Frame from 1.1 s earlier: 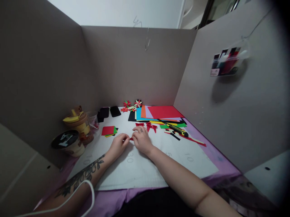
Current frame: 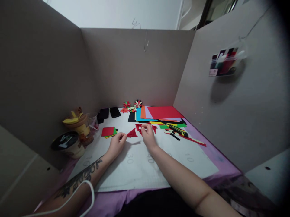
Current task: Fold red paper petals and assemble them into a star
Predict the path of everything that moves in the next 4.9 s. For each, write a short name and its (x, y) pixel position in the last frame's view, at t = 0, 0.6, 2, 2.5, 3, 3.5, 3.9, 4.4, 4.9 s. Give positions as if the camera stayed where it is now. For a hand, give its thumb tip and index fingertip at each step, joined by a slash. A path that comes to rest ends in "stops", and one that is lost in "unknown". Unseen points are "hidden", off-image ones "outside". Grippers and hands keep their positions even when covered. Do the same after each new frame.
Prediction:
folded red paper petal: (132, 134) (134, 132) (130, 139) (131, 137) (131, 135) (131, 135) (132, 135) (131, 141) (124, 133)
left hand: (127, 136)/(127, 139) (131, 140)/(131, 143) (127, 143)/(131, 136) (129, 140)/(130, 138) (129, 139)/(129, 138) (129, 138)/(128, 139) (129, 139)/(127, 134) (132, 141)/(130, 136) (124, 133)/(121, 130)
right hand: (142, 128)/(141, 127) (132, 134)/(136, 136) (137, 139)/(132, 137) (135, 138)/(133, 137) (133, 138)/(133, 137) (133, 136)/(135, 135) (135, 136)/(137, 134) (133, 138)/(136, 134) (133, 138)/(136, 135)

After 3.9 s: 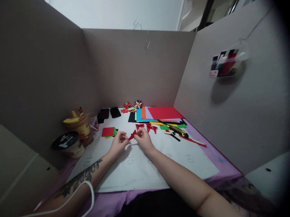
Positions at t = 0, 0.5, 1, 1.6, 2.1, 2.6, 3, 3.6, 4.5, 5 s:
folded red paper petal: (132, 136) (131, 142) (125, 133) (132, 137) (133, 140) (131, 136) (131, 136) (132, 138) (131, 140) (131, 141)
left hand: (129, 139)/(127, 135) (132, 141)/(131, 136) (125, 134)/(122, 130) (129, 137)/(130, 135) (130, 139)/(131, 139) (127, 136)/(128, 135) (128, 137)/(129, 135) (129, 138)/(131, 137) (129, 139)/(132, 139) (130, 139)/(131, 141)
right hand: (135, 136)/(138, 134) (133, 138)/(136, 135) (133, 138)/(136, 135) (137, 136)/(134, 129) (135, 133)/(134, 137) (134, 136)/(133, 135) (134, 135)/(134, 135) (133, 136)/(133, 137) (133, 139)/(131, 141) (132, 140)/(131, 143)

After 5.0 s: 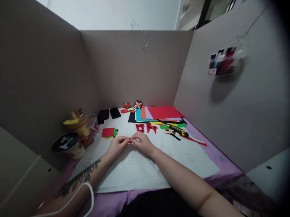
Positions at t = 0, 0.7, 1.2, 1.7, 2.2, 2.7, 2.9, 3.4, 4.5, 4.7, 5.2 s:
folded red paper petal: (130, 141) (131, 141) (131, 141) (129, 139) (129, 142) (130, 142) (130, 139) (130, 138) (133, 134) (131, 130) (131, 129)
left hand: (130, 140)/(131, 141) (129, 138)/(130, 141) (129, 139)/(129, 143) (131, 142)/(128, 135) (129, 138)/(128, 142) (128, 138)/(129, 141) (129, 138)/(129, 141) (128, 137)/(128, 139) (126, 136)/(125, 140) (127, 138)/(126, 142) (129, 142)/(129, 145)
right hand: (132, 140)/(131, 143) (133, 138)/(131, 140) (132, 140)/(132, 143) (133, 138)/(133, 140) (132, 140)/(132, 143) (132, 139)/(132, 140) (133, 138)/(133, 140) (134, 137)/(134, 139) (135, 132)/(136, 132) (134, 128)/(133, 127) (143, 122)/(138, 121)

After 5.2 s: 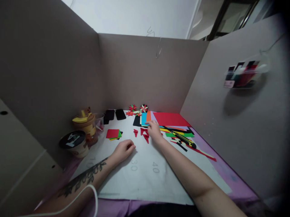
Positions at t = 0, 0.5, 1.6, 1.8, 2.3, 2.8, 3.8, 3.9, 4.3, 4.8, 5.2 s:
small red paper square: (112, 133) (112, 133) (112, 133) (112, 133) (112, 133) (112, 133) (123, 131) (128, 134) (138, 143) (139, 143) (141, 146)
left hand: (134, 146)/(134, 149) (136, 148)/(136, 150) (136, 150)/(137, 149) (136, 150)/(137, 149) (136, 150)/(137, 149) (122, 137)/(124, 137) (121, 131)/(119, 134) (127, 134)/(123, 139) (137, 142)/(132, 141) (138, 145)/(136, 143) (139, 145)/(139, 143)
right hand: (149, 127)/(144, 125) (142, 147)/(140, 144) (143, 148)/(143, 144) (144, 148)/(145, 144) (147, 145)/(150, 140) (150, 142)/(153, 140) (148, 145)/(148, 142) (146, 145)/(146, 141) (145, 145)/(144, 140) (146, 144)/(144, 143) (146, 143)/(146, 144)

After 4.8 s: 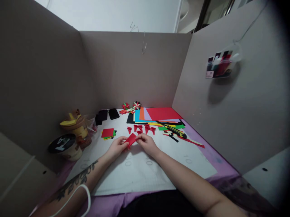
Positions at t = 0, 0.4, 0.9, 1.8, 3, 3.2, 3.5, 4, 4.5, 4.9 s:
small red paper square: (131, 140) (133, 143) (134, 145) (134, 146) (133, 141) (133, 141) (133, 140) (133, 143) (132, 144) (129, 145)
left hand: (130, 142)/(129, 141) (131, 142)/(131, 141) (133, 145)/(131, 149) (133, 146)/(130, 150) (129, 140)/(126, 143) (129, 141)/(126, 143) (129, 141)/(125, 143) (132, 144)/(126, 139) (131, 146)/(129, 140) (132, 147)/(131, 139)
right hand: (138, 140)/(136, 140) (138, 140)/(138, 141) (137, 140)/(138, 141) (137, 141)/(139, 143) (140, 138)/(142, 137) (140, 138)/(142, 138) (140, 138)/(142, 138) (141, 140)/(141, 140) (136, 144)/(134, 140) (134, 144)/(133, 146)

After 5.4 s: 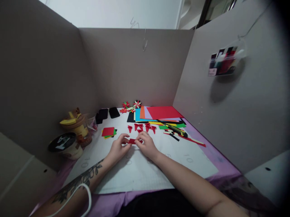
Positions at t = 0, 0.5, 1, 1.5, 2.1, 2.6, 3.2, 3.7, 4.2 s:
left hand: (131, 144)/(130, 138) (131, 144)/(130, 137) (130, 144)/(129, 140) (128, 139)/(124, 135) (131, 142)/(130, 139) (129, 141)/(127, 135) (129, 151)/(135, 151) stops
right hand: (137, 141)/(136, 143) (137, 142)/(136, 143) (136, 144)/(134, 142) (141, 138)/(140, 135) (137, 144)/(134, 145) (134, 146)/(131, 147) (139, 146)/(137, 148) (138, 142)/(138, 145) (137, 142)/(138, 144)

